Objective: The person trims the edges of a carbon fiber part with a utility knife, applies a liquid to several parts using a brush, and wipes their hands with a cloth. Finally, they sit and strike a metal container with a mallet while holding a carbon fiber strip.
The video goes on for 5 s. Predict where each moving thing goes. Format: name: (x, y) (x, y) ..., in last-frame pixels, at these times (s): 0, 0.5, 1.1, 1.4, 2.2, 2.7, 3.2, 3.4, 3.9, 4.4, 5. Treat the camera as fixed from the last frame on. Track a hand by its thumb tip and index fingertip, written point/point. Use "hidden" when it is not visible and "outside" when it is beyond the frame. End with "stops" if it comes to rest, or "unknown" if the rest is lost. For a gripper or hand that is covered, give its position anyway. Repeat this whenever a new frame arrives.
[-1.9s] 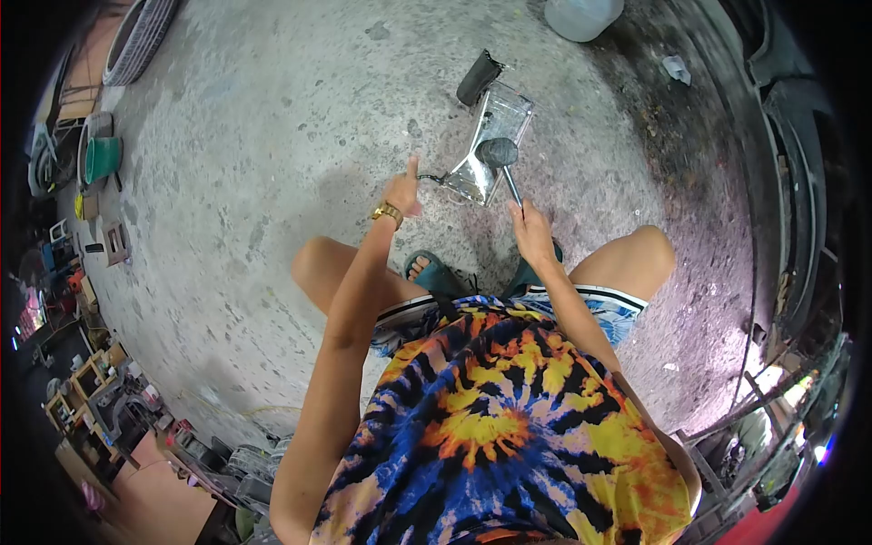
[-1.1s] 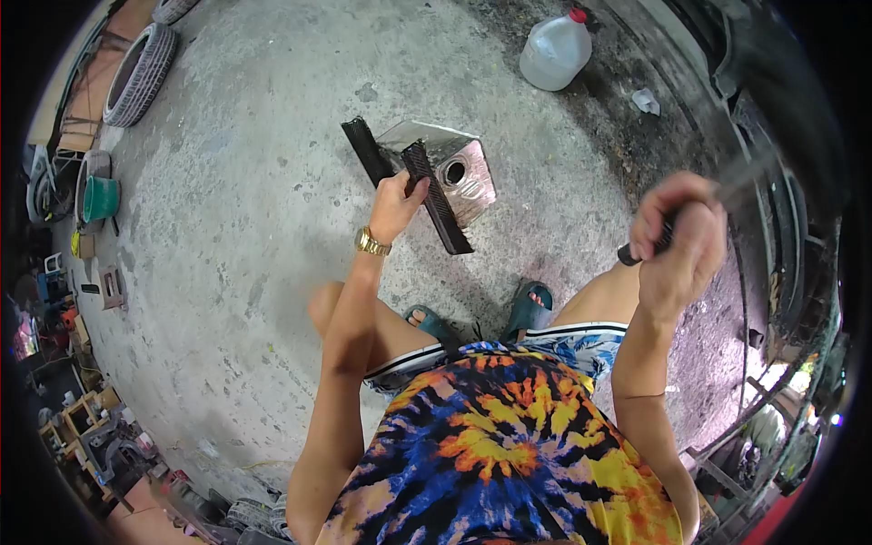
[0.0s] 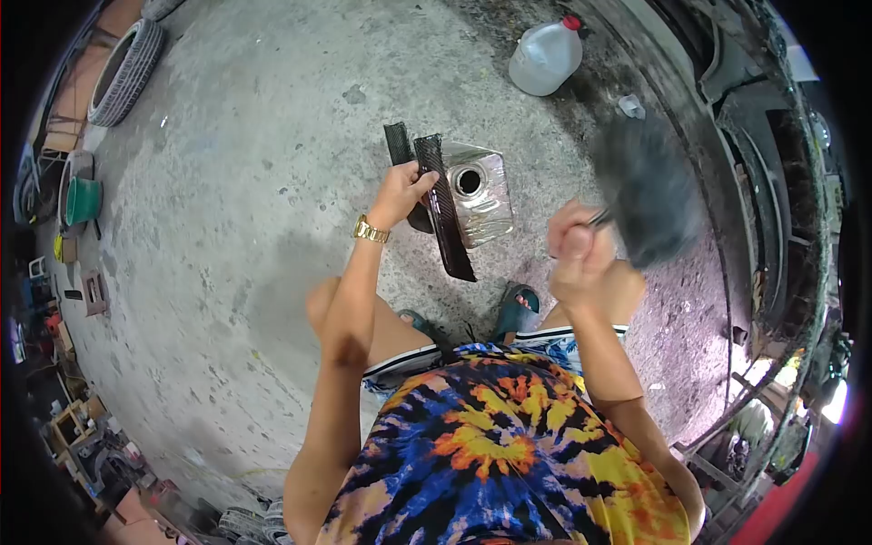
rubber mallet with metal handle: (640, 196) (501, 172) (502, 184) (503, 219) (510, 218) (637, 289) (572, 273) (540, 207) (531, 217) (503, 212) (511, 228)
metal can with attached carbon fiber strips: (462, 196) (467, 208) (462, 202) (459, 181) (443, 171) (439, 171) (442, 167) (436, 164) (431, 166) (446, 173) (440, 167)
left hand: (437, 174)/(430, 185) (445, 178)/(438, 188) (438, 173)/(429, 181) (417, 153)/(421, 158) (403, 157)/(402, 166) (398, 148)/(400, 157) (400, 148)/(400, 157) (405, 151)/(400, 161) (407, 156)/(405, 163) (413, 159)/(410, 166) (418, 159)/(418, 164)
right hand: (566, 228)/(557, 230) (531, 217)/(534, 224) (520, 248)/(526, 247) (527, 261)/(535, 269) (521, 263)/(528, 258) (559, 276)/(561, 279) (534, 263)/(534, 271) (542, 252)/(548, 262) (532, 260)/(537, 267) (514, 255)/(520, 264) (522, 271)/(531, 279)

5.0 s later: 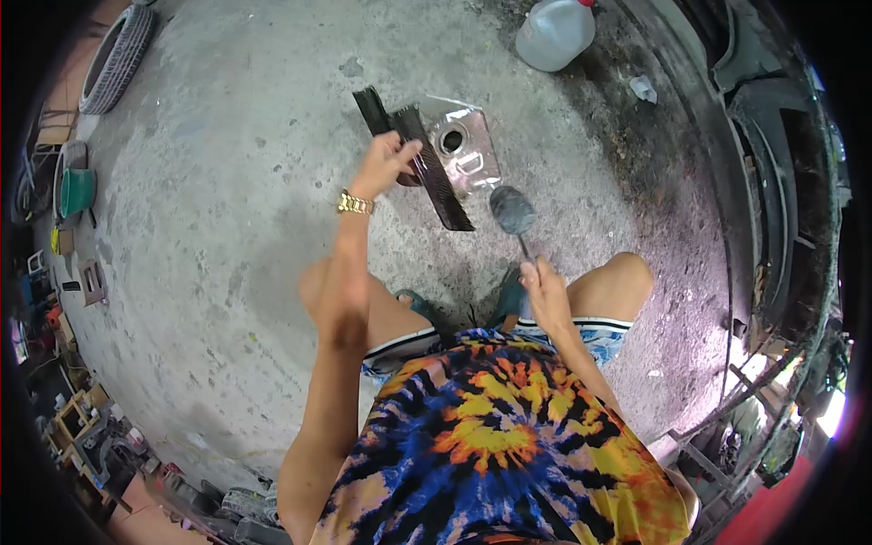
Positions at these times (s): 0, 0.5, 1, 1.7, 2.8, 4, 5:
rubber mallet with metal handle: (516, 219) (612, 164) (580, 166) (504, 159) (695, 110) (627, 188) (497, 202)
metal can with attached carbon fiber strips: (443, 153) (459, 190) (458, 207) (453, 204) (464, 205) (451, 192) (448, 195)
left hand: (419, 144)/(419, 149) (390, 151)/(400, 150) (390, 158)/(401, 152) (421, 172)/(421, 178) (442, 181)/(442, 178) (426, 164)/(426, 162) (430, 168)/(427, 166)
right hand: (526, 264)/(535, 273) (598, 208)/(588, 222) (572, 208)/(566, 219) (503, 204)/(508, 208) (588, 184)/(580, 193) (520, 216)/(523, 215) (504, 247)/(513, 251)

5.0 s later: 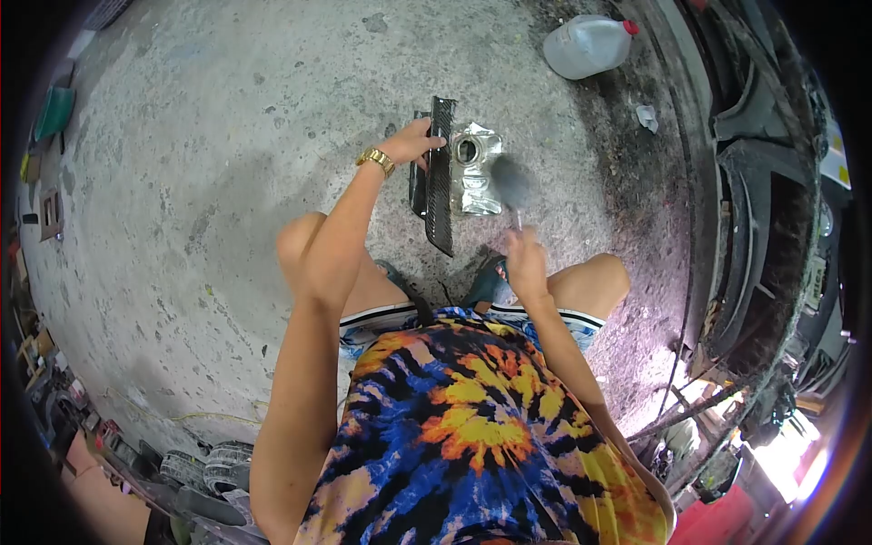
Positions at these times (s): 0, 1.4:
rubber mallet with metal handle: (514, 189) (551, 189)
right hand: (513, 234)/(518, 239) (527, 223)/(523, 227)

